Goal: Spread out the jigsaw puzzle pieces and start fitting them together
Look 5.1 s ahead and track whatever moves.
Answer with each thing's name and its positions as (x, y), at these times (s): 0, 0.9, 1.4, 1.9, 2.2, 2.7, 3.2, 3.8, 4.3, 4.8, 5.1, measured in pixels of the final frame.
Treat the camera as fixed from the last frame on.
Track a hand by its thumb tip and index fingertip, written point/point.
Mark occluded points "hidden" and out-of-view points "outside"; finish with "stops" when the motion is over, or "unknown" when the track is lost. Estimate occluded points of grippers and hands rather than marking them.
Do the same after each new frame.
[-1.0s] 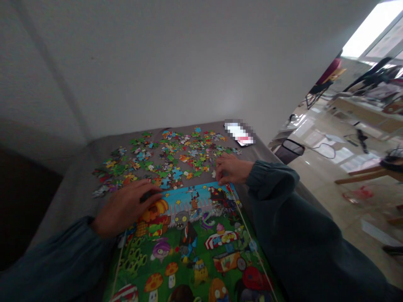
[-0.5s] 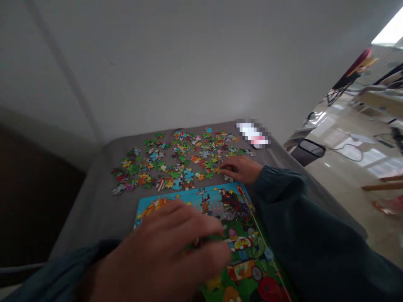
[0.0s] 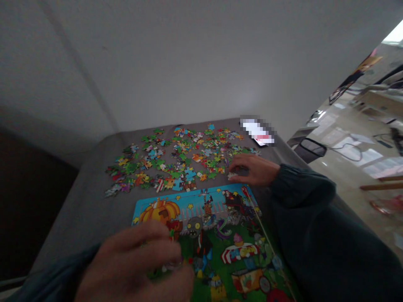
green jigsaw piece with white and orange mushroom print: hidden hidden hidden hidden hidden hidden hidden hidden (141, 173) (189, 226) (187, 217)
left hand: (160, 254)/(185, 254) (146, 190)/(150, 180) (148, 185)/(155, 174) (152, 185)/(158, 173) (150, 181)/(157, 177) (150, 174)/(154, 169) (148, 172)/(151, 163) (142, 175)/(140, 171) (155, 176)/(147, 174) (210, 233)/(188, 233) (200, 222)/(196, 224)
right hand: (229, 181)/(228, 175) (230, 182)/(236, 179) (224, 178)/(226, 176) unknown

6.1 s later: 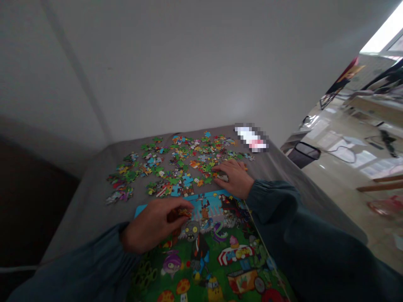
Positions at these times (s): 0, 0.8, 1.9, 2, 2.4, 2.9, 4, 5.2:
green jigsaw piece with white and orange mushroom print: (185, 213) hidden hidden (171, 183) (185, 197) (186, 196) (188, 198) (174, 197)
left hand: (187, 217)/(192, 213) (143, 182)/(151, 180) (167, 178)/(166, 175) (178, 186)/(174, 184) (194, 208)/(188, 203) (193, 203)/(186, 207) (195, 207)/(186, 203) (181, 186)/(174, 188)
right hand: (215, 179)/(212, 172) (216, 178)/(209, 174) (211, 169)/(209, 164) (204, 171)/(204, 166) (185, 197)/(184, 191) (188, 199)/(183, 193) (189, 201)/(187, 197) (211, 179)/(207, 175)

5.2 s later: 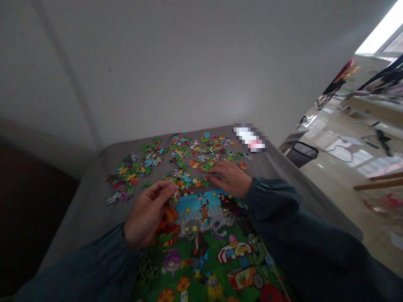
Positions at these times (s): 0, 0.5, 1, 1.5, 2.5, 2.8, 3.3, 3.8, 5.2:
green jigsaw piece with white and orange mushroom print: (175, 196) (174, 196) (182, 191) (185, 195) (185, 195) (187, 195) (185, 192) (185, 188) (173, 195)
green and orange jigsaw piece: hidden (196, 181) (191, 186) (194, 185) (194, 188) (195, 188) (195, 185) (195, 186) (183, 200)
left hand: (182, 185)/(174, 187) (182, 184)/(177, 193) (188, 187)/(182, 195) (189, 197)/(185, 182) (190, 196)/(183, 188) (191, 197)/(186, 187) (189, 194)/(184, 184) (189, 192)/(183, 181) (188, 192)/(181, 189)
right hand: (210, 179)/(206, 174) (197, 185)/(196, 174) (195, 189)/(187, 180) (194, 189)/(193, 179) (193, 188)/(189, 186) (192, 195)/(192, 191) (196, 189)/(191, 181) (197, 184)/(192, 180) (239, 263)/(232, 264)

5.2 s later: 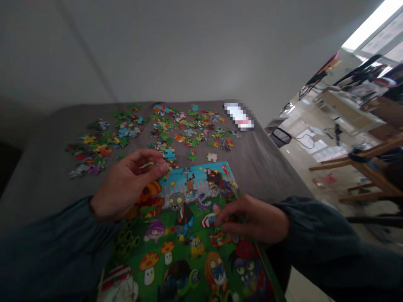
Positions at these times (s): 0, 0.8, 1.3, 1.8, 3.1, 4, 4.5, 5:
green jigsaw piece with white and orange mushroom print: (153, 166) (157, 169) (160, 163) (162, 157) (165, 169) (117, 147) (88, 130) (141, 160)
green and orange jigsaw piece: (165, 172) (169, 174) (168, 162) (166, 149) (172, 174) (141, 148) (113, 130) (158, 165)
left hand: (171, 163)/(162, 160) (175, 173)/(165, 160) (175, 172)/(167, 164) (167, 163)/(157, 153) (177, 175)/(165, 164) (145, 157)/(126, 133) (118, 133)/(88, 118) (160, 165)/(146, 152)
right hand: (220, 226)/(213, 227) outside outside (167, 152)/(160, 145) (170, 175)/(165, 165) (206, 128)/(199, 125) (224, 123)/(222, 114) (216, 133)/(209, 126)

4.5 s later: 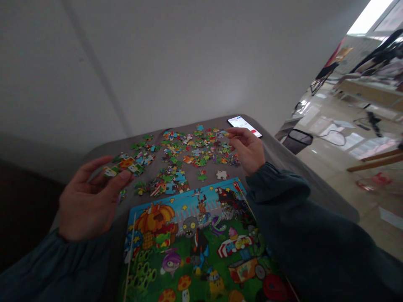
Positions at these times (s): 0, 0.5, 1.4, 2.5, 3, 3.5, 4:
green jigsaw piece with white and orange mushroom print: (112, 170) (155, 189) (170, 196) (184, 214) (186, 217) (185, 207) (184, 196)
green and orange jigsaw piece: (131, 166) (171, 192) (183, 202) (204, 222) (205, 227) (199, 215) (193, 202)
mostly orange jigsaw piece: hidden hidden (227, 160) (183, 205) (183, 209) (184, 202) (192, 184)
left hand: (135, 169)/(113, 160) (171, 193)/(160, 180) (183, 202)/(176, 188) (202, 220)/(187, 188) (203, 224)/(193, 189) unknown
right hand: (230, 141)/(227, 133) (225, 151)/(216, 145) (226, 163)/(222, 158) (177, 211)/(183, 206) (180, 213)/(184, 210) (181, 210)/(179, 201) (184, 195)/(185, 186)

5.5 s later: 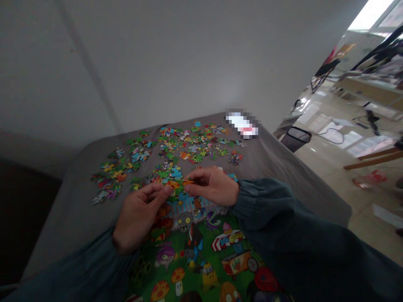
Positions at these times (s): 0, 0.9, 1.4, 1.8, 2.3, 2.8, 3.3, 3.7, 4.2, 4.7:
green jigsaw piece with white and orange mushroom print: (174, 188) (176, 188) (176, 188) (179, 199) (167, 263) (160, 292) (163, 299) outside stops
green and orange jigsaw piece: (183, 193) (188, 188) (188, 185) (191, 195) (181, 255) (169, 278) hidden hidden hidden hidden
mostly orange jigsaw piece: (181, 184) (182, 187) (181, 186) (185, 197) (174, 257) (166, 268) (164, 283) (161, 289) stops
left hand: (174, 186)/(169, 194) (178, 195)/(176, 199) (173, 192)/(172, 187) (155, 175)/(162, 175) (161, 182)/(166, 176) (163, 184)/(168, 178) (163, 186)/(170, 180) stops
right hand: (178, 193)/(183, 191) (184, 191)/(187, 195) (184, 192)/(187, 193) (184, 204)/(188, 206) (171, 274)/(177, 265) (183, 268)/(168, 262) (187, 288)/(169, 289) outside/(166, 299) outside/(169, 301) outside/(170, 301)

